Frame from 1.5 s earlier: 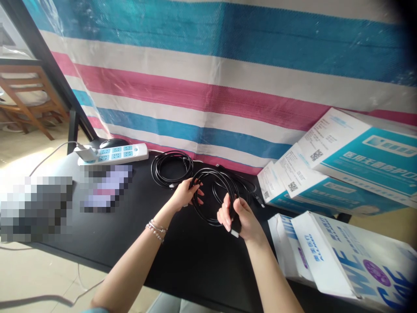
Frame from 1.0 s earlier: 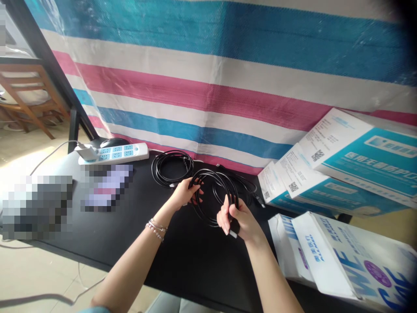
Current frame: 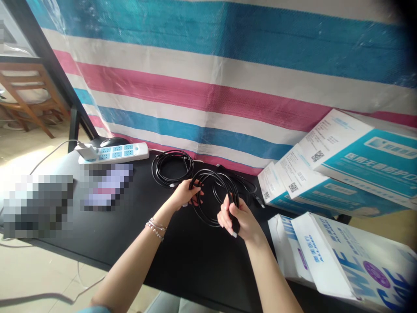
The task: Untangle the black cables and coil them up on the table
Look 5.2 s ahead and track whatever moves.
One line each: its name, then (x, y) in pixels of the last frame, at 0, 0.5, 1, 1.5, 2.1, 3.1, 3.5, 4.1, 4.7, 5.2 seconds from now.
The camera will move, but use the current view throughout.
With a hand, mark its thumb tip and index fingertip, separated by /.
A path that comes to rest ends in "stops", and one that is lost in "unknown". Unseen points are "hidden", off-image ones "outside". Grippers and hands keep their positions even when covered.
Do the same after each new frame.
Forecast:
black cable with silver plugs: (214, 197) (215, 196) (214, 195) (213, 196) (214, 197) (207, 187) (207, 184) (206, 184) stops
left hand: (201, 188)/(201, 185) (201, 189)/(202, 183) (199, 189)/(201, 182) (198, 189)/(200, 182) (202, 185)/(199, 186) (194, 182)/(190, 188) (190, 178)/(188, 186) stops
right hand: (232, 204)/(227, 211) (233, 204)/(226, 209) (231, 203)/(226, 209) (229, 200)/(223, 206) (229, 194)/(235, 212) (220, 192)/(223, 208) (221, 185)/(220, 194) (216, 185)/(218, 205) stops

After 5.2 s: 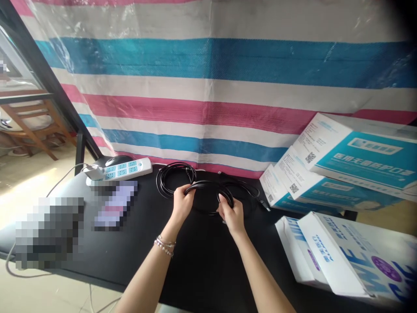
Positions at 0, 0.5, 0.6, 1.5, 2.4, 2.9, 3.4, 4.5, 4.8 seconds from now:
black cable with silver plugs: (208, 197) (212, 198) (212, 198) (210, 201) (210, 201) (205, 206) (205, 201) (205, 209) (206, 212)
left hand: (195, 187)/(190, 197) (204, 192)/(198, 199) (204, 191)/(197, 198) (199, 185)/(190, 195) (200, 190)/(197, 193) (197, 188)/(199, 187) (196, 184)/(196, 190) (199, 186)/(202, 191) (203, 194)/(199, 198)
right hand: (219, 194)/(224, 213) (222, 192)/(230, 207) (220, 194)/(230, 205) (218, 197)/(225, 201) (219, 193)/(228, 206) (216, 201)/(218, 202) (220, 196)/(227, 210) (218, 199)/(217, 196) (219, 199)/(215, 195)

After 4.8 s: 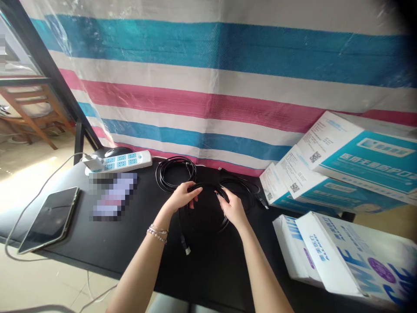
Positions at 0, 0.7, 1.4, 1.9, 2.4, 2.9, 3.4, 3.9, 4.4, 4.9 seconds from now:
black cable with silver plugs: (205, 207) (203, 207) (205, 201) (205, 202) (206, 202) (203, 212) (207, 208) (200, 188) (211, 192) (210, 198)
left hand: (202, 189)/(198, 193) (202, 188)/(201, 192) (199, 181)/(196, 187) (199, 181)/(196, 188) (200, 185)/(197, 189) (203, 198)/(202, 189) unknown
right hand: (218, 195)/(214, 191) (215, 196)/(216, 193) (219, 194)/(218, 191) (218, 194)/(217, 193) (219, 195)/(216, 196) (214, 202)/(210, 201) (224, 189)/(219, 183) (193, 224)/(195, 193) (225, 189)/(231, 205) (222, 190)/(232, 206)

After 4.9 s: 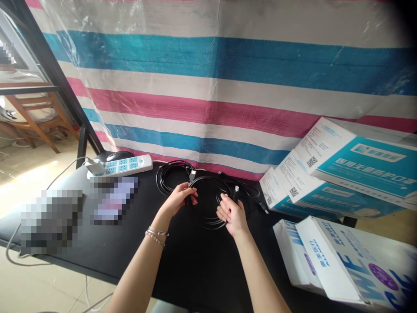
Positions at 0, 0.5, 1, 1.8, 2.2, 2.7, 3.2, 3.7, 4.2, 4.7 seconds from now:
black cable with silver plugs: (210, 202) (209, 203) (205, 200) (205, 199) (205, 196) (190, 185) (195, 188) (208, 197) (210, 203) (212, 205)
left hand: (197, 188)/(194, 190) (198, 188)/(196, 190) (193, 183)/(192, 185) (193, 182)/(193, 183) (191, 180)/(190, 182) (178, 175)/(179, 180) (186, 178)/(185, 183) (199, 184)/(199, 187) (206, 192)/(203, 193) (208, 195)/(205, 192)
right hand: (221, 194)/(231, 210) (218, 194)/(226, 206) (220, 197)/(214, 191) (222, 194)/(217, 186) (226, 204)/(218, 186) (215, 201)/(215, 192) (214, 206)/(217, 194) (221, 210)/(210, 208) (221, 229)/(215, 228) (220, 230)/(205, 224)

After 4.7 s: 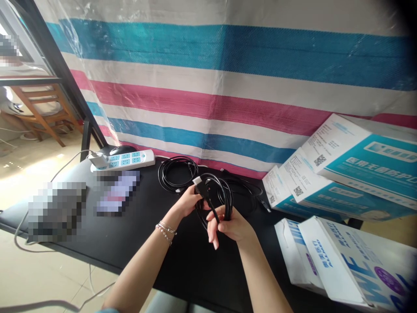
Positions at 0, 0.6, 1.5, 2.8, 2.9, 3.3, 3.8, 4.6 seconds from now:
black cable with silver plugs: (214, 201) (218, 198) (209, 197) (212, 197) (213, 198) (213, 197) (210, 193) (206, 194)
left hand: (210, 191)/(207, 188) (208, 200)/(208, 180) (206, 198)/(202, 183) (209, 199)/(205, 190) (209, 199)/(205, 191) (207, 199)/(204, 190) (205, 191)/(199, 185) (207, 185)/(220, 189)
right hand: (221, 226)/(206, 220) (234, 213)/(221, 205) (209, 220)/(199, 211) (211, 219)/(201, 206) (213, 216)/(202, 203) (213, 213)/(202, 200) (206, 215)/(199, 205) (198, 208)/(195, 204)

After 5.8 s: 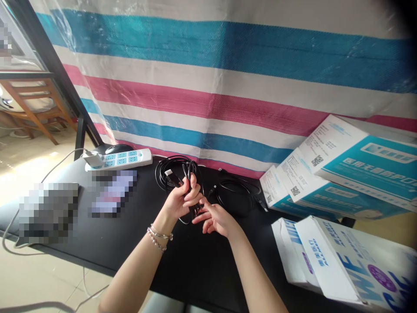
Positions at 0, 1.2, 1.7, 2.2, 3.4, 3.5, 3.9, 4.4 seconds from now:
black cable with silver plugs: (190, 190) (200, 198) (201, 201) (210, 198) (212, 197) (212, 198) stops
left hand: (190, 174)/(191, 188) (184, 198)/(183, 213) (181, 208)/(181, 224) (204, 213)/(201, 227) (196, 181)/(198, 184) (197, 185)/(201, 187) (197, 196)/(201, 199) (207, 196)/(209, 195)
right hand: (204, 196)/(200, 212) (201, 203)/(208, 204) (205, 203)/(205, 205) (209, 196)/(211, 202) (226, 194)/(229, 203) (225, 195)/(230, 204) (217, 201)/(224, 204) (223, 198)/(236, 205)

